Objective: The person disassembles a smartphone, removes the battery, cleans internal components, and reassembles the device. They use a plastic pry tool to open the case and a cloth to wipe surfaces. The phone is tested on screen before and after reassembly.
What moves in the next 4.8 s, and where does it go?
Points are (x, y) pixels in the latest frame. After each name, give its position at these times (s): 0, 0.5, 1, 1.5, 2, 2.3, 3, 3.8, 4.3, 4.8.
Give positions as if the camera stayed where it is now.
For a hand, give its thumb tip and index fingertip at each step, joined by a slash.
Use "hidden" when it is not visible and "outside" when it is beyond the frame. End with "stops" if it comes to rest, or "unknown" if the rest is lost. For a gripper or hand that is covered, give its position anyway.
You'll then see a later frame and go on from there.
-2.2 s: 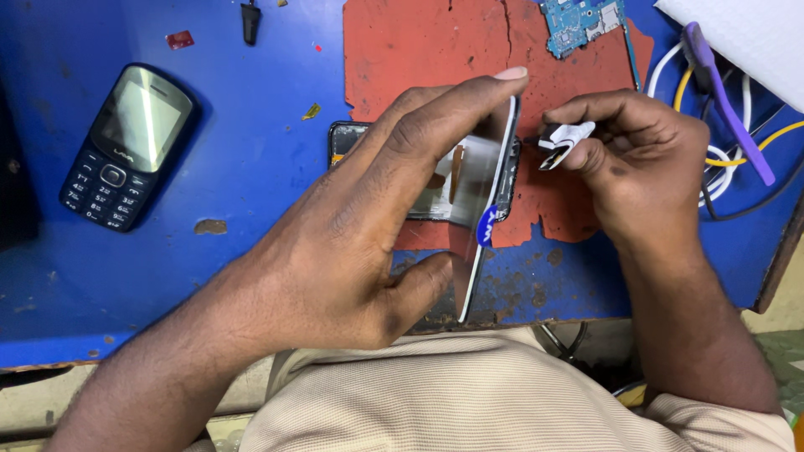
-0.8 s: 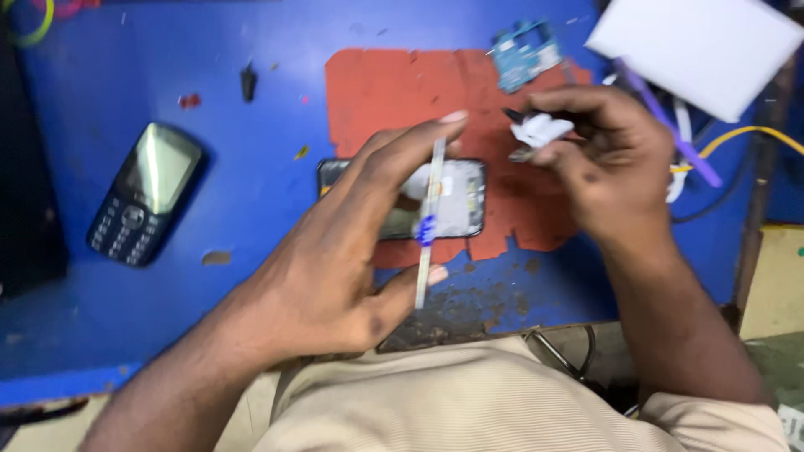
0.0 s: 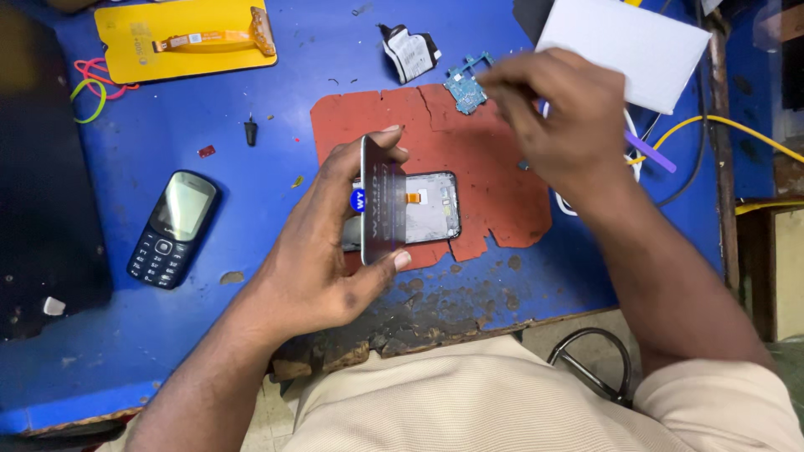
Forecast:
smartphone screen panel with blue WY sticker: (382, 201) (377, 201) (380, 201) (379, 213) (383, 225) (383, 224) (382, 220) (378, 213) (377, 213) (371, 216)
left hand: (402, 257)/(389, 132) (397, 254)/(387, 130) (405, 254)/(389, 143) (392, 258)/(380, 154) (373, 273)/(374, 167) (374, 267)/(375, 159) (400, 252)/(382, 152) (401, 250)/(379, 147) (399, 252)/(378, 149) (396, 255)/(379, 149)
right hand: (492, 83)/(493, 81) (754, 113)/(756, 108) (580, 154)/(579, 142) (397, 52)/(386, 39) (266, 58)/(251, 41) unknown

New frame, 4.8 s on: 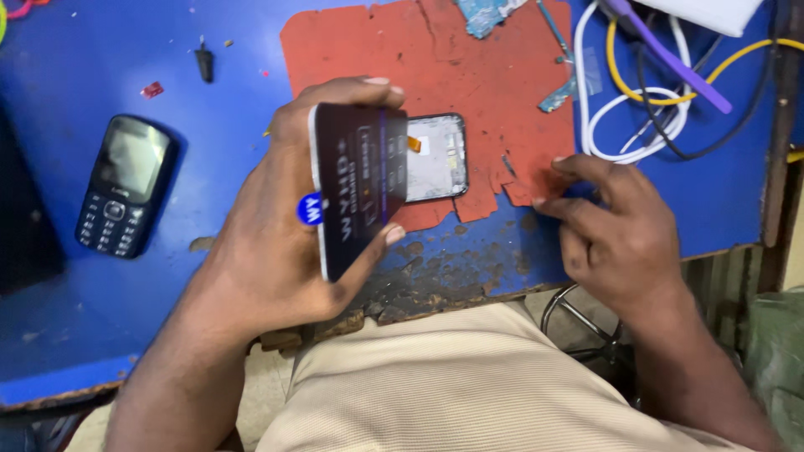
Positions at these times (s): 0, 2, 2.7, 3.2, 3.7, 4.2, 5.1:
metal tweezers: (668, 98) outside (457, 181) (448, 192) (452, 196) (502, 177) (520, 174)
left hand: (392, 229)/(368, 90) (397, 240)/(379, 107) (393, 224)/(371, 98) (390, 234)/(374, 91) (387, 228)/(371, 90) (382, 216)/(363, 96) (390, 221)/(372, 86)
right hand: (570, 210)/(543, 195) outside (515, 182)/(483, 163) (509, 205)/(483, 181) (509, 193)/(471, 188) (478, 206)/(451, 192) (541, 182)/(534, 173)

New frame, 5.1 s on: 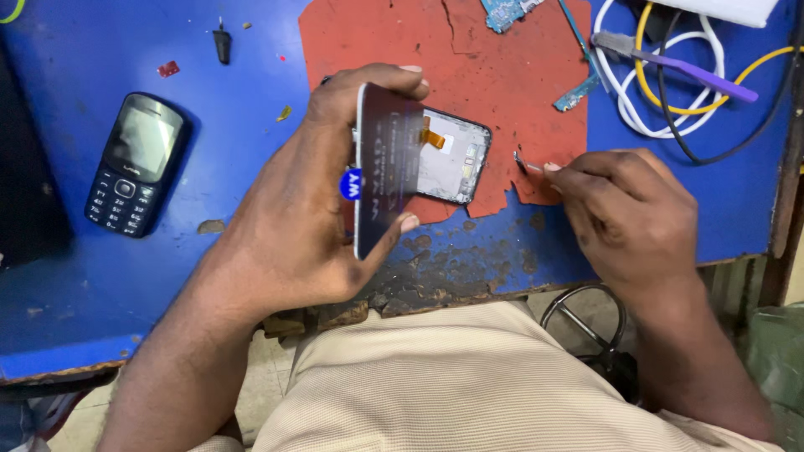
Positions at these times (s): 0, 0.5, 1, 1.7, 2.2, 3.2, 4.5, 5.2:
smartphone screen panel with blue WY sticker: (388, 163) (388, 165) (384, 161) (386, 170) (390, 165) (442, 172) (597, 143) (472, 183)
metal tweezers: (543, 171) (560, 191) (670, 204) hidden hidden (650, 172) stops
left hand: (409, 213)/(403, 74) (410, 215)/(409, 71) (409, 212)/(405, 68) (410, 215)/(407, 78) (408, 218)/(405, 82) (438, 230)/(443, 64) (432, 205)/(437, 82) (460, 256)/(435, 77)
right hand: (560, 182)/(554, 172) (569, 219)/(557, 195) (694, 177)/(675, 163) (625, 142)/(603, 148) (599, 130)/(594, 125) (439, 226)/(485, 124) (521, 217)/(561, 81) (468, 220)/(474, 86)

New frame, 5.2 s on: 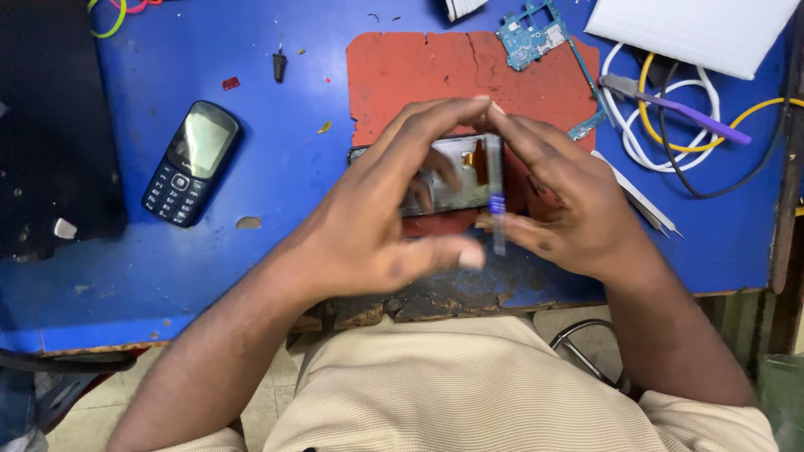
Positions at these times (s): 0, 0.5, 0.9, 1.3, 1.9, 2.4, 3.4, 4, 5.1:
smartphone screen panel with blue WY sticker: (495, 188) (454, 176) (438, 175) (431, 177) (426, 177) (423, 182) (444, 188) (467, 159) (442, 103)
black smartphone body: (433, 177) (449, 175) (450, 175) (441, 176) (428, 179) (416, 187) (452, 193) (489, 165) (455, 97)
left hand: (481, 248)/(472, 95) (447, 244)/(432, 105) (418, 235)/(409, 119) (399, 232)/(398, 122) (392, 226)/(393, 127) (388, 227)/(386, 124) (391, 203)/(366, 106) (438, 155)/outside (446, 99)/(441, 72)
right hand: (487, 226)/(500, 109) (482, 231)/(506, 89) (494, 217)/(505, 87) (490, 221)/(499, 89) (488, 214)/(491, 112) (489, 224)/(474, 186) (495, 211)/(484, 124) (500, 184)/(507, 163) (484, 150)/(494, 135)

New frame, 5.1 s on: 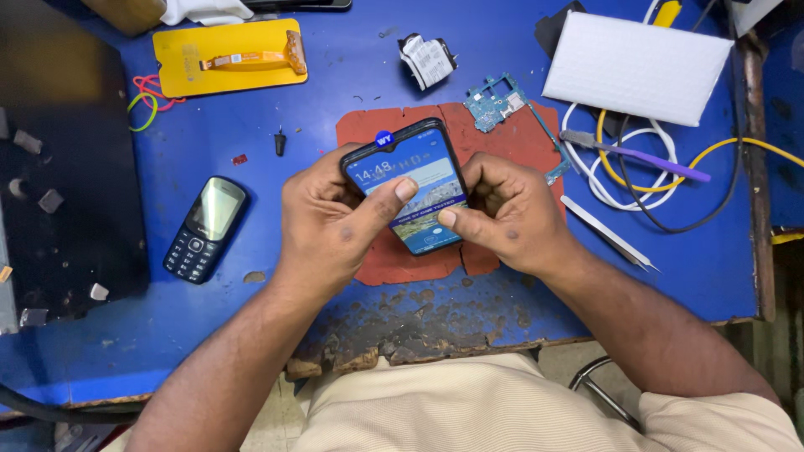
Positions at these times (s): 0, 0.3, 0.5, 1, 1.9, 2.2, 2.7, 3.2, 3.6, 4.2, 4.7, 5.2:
smartphone screen panel with blue WY sticker: (408, 186) (416, 189) (413, 189) (414, 189) (223, 132) (136, 121) (301, 152) (393, 244) (403, 204) (389, 185) (305, 125) (303, 126)
black smartphone body: (408, 186) (416, 189) (413, 189) (414, 189) (219, 129) (133, 119) (300, 151) (393, 244) (401, 203) (389, 185) (305, 125) (303, 126)
small white cloth wad: hidden hidden hidden hidden hidden hidden hidden (330, 185) (406, 160) (431, 150) (414, 179) (440, 182)
left hand: (407, 185)/(403, 165) (409, 186)/(407, 170) (407, 185)/(407, 166) (410, 184)/(410, 160) (241, 164)/(180, 82) (173, 159)/(86, 85) (305, 162)/(272, 98) (401, 208)/(414, 158) (406, 202)/(416, 153) (399, 187)/(393, 134) (307, 129)/(261, 71) (283, 140)/(242, 81)
right hand: (448, 217)/(456, 205) (446, 214)/(443, 194) (445, 215)/(446, 200) (448, 214)/(444, 200) (559, 52)/(550, 27) (544, 43)/(538, 21) (552, 33)/(552, 6) (368, 214)/(335, 195) (420, 171)/(410, 157) (432, 162)/(437, 155) (423, 197)/(418, 191) (458, 170)/(444, 154)

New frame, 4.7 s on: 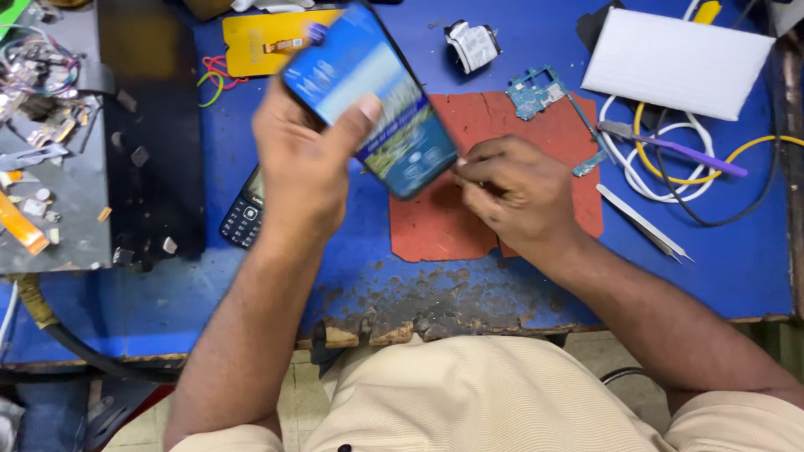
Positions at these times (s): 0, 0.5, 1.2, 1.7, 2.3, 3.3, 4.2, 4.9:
smartphone screen panel with blue WY sticker: (371, 103) (375, 97) (468, 189) (453, 184) (435, 218) (426, 173) (283, 115) (418, 231)
black smartphone body: (371, 103) (375, 97) (468, 189) (453, 182) (435, 218) (426, 173) (283, 115) (417, 228)
small white cloth wad: (460, 163) (486, 160) (475, 159) (564, 77) (418, 143) (458, 95) (440, 193) hidden
left hand: (373, 106)/(338, 55) (359, 106)/(327, 58) (461, 229)/(473, 153) (462, 189)/(481, 146) (463, 189)/(469, 156) (438, 147)/(432, 100) (317, 103)/(289, 58) (412, 271)/(445, 226)
right hand: (467, 181)/(463, 174) (504, 149)/(492, 134) (491, 196)/(493, 161) (559, 81)/(562, 61) (434, 166)/(424, 141) (463, 108)/(479, 96) (458, 183)/(445, 165) (288, 65)/(278, 47)

